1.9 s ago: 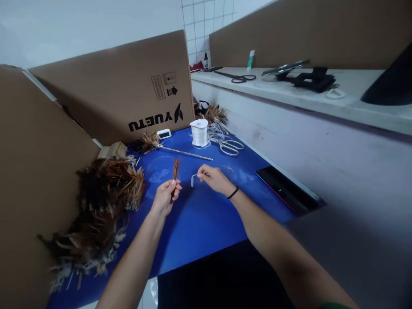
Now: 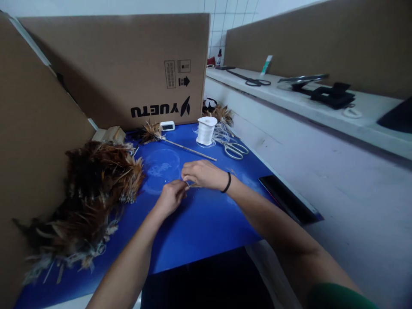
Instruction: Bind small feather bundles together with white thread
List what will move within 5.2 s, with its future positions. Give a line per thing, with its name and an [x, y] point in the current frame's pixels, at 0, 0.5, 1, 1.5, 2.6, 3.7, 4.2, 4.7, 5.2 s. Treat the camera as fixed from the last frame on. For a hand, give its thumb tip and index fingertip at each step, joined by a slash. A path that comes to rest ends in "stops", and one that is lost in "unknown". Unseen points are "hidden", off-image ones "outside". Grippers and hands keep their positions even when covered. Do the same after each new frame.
short piece of white thread: [189, 185] [176, 177] [177, 178] hidden [181, 178] [183, 175] [182, 175] [182, 175] [185, 174]
left hand: [191, 190]/[189, 195] [177, 176]/[180, 179] [177, 177]/[180, 179] [181, 185]/[182, 190] [179, 179]/[181, 183] stops
right hand: [185, 177]/[185, 182] [182, 179]/[181, 182] [183, 181]/[180, 187] [186, 182]/[185, 183] [181, 183]/[180, 187] [184, 178]/[182, 180] [182, 181]/[184, 182] [179, 184]/[181, 187] [185, 177]/[179, 176]

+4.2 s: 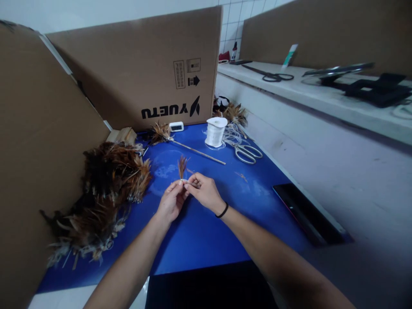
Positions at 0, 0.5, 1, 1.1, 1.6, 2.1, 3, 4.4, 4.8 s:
small brown feather bundle: [182, 169] [180, 168] [183, 168] [184, 169] [186, 170] [191, 172] stops
short piece of white thread: [184, 181] [183, 181] [185, 182] [185, 182] [187, 184] [189, 187] [186, 185] stops
left hand: [184, 181]/[184, 182] [183, 181]/[184, 183] [182, 182]/[184, 185] [183, 182]/[185, 186] [185, 184]/[186, 188] [187, 185]/[188, 190] [185, 184]/[185, 186] stops

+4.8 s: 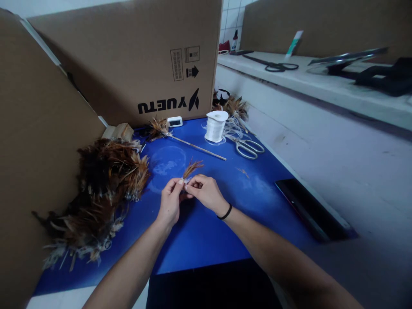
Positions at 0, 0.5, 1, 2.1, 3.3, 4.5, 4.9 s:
small brown feather bundle: [191, 170] [191, 170] [189, 171] [196, 176] [193, 172] [198, 177] [199, 177]
right hand: [186, 186]/[189, 190] [187, 179]/[187, 183] [188, 180]/[186, 182] [186, 184]/[189, 185] [187, 184]/[189, 182] [189, 187]/[190, 183] [190, 186]/[192, 185]

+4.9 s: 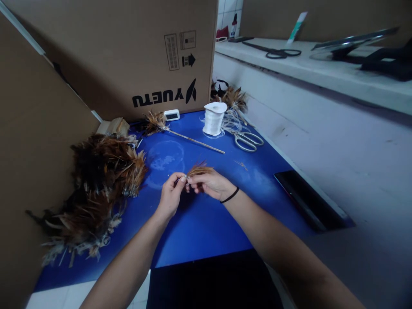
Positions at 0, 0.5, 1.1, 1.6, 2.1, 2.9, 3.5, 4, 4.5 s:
small brown feather bundle: [197, 171] [199, 172] [195, 170] [197, 172] [198, 171] [197, 171] [193, 169] [188, 167] [190, 167]

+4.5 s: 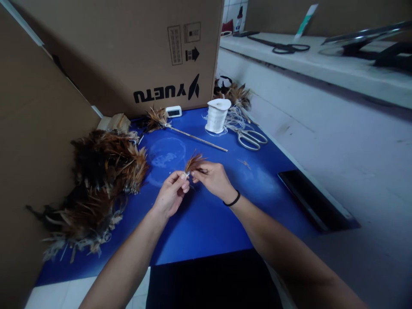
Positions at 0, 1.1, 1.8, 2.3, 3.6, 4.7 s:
short piece of white thread: [187, 176] [188, 177] [187, 175] [186, 180] [188, 186] [185, 177]
left hand: [188, 175]/[186, 178] [189, 176]/[188, 179] [186, 175]/[184, 173] [183, 173]/[182, 176] [179, 173]/[178, 175] [184, 173]/[180, 169]
right hand: [192, 172]/[189, 173] [194, 170]/[192, 165] [187, 173]/[191, 179] [186, 180]/[188, 182] [186, 184]/[187, 186] [189, 180]/[190, 181]

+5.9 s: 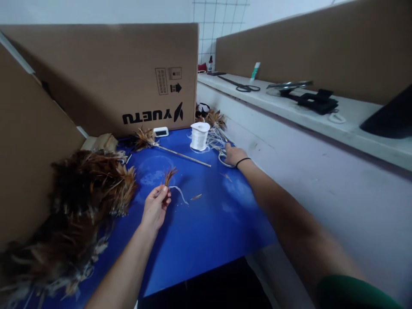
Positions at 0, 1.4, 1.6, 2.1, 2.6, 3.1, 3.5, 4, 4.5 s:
small brown feather bundle: [168, 179] [161, 173] [162, 174] [166, 175] stops
short piece of white thread: [180, 191] [173, 179] [174, 179] [174, 182] [171, 182] [172, 183] [174, 182] [171, 182] [170, 185]
silver scissors: [224, 156] [193, 219] [192, 217] [192, 217] [192, 216] [193, 213] [194, 213] [210, 196] [227, 185]
right hand: [227, 158]/[227, 149] [186, 221]/[188, 213] [185, 216]/[189, 213] [184, 215]/[187, 215] [186, 214]/[188, 211] [186, 210]/[191, 210] [187, 212]/[191, 211] [206, 198]/[210, 193] [226, 187]/[233, 184]

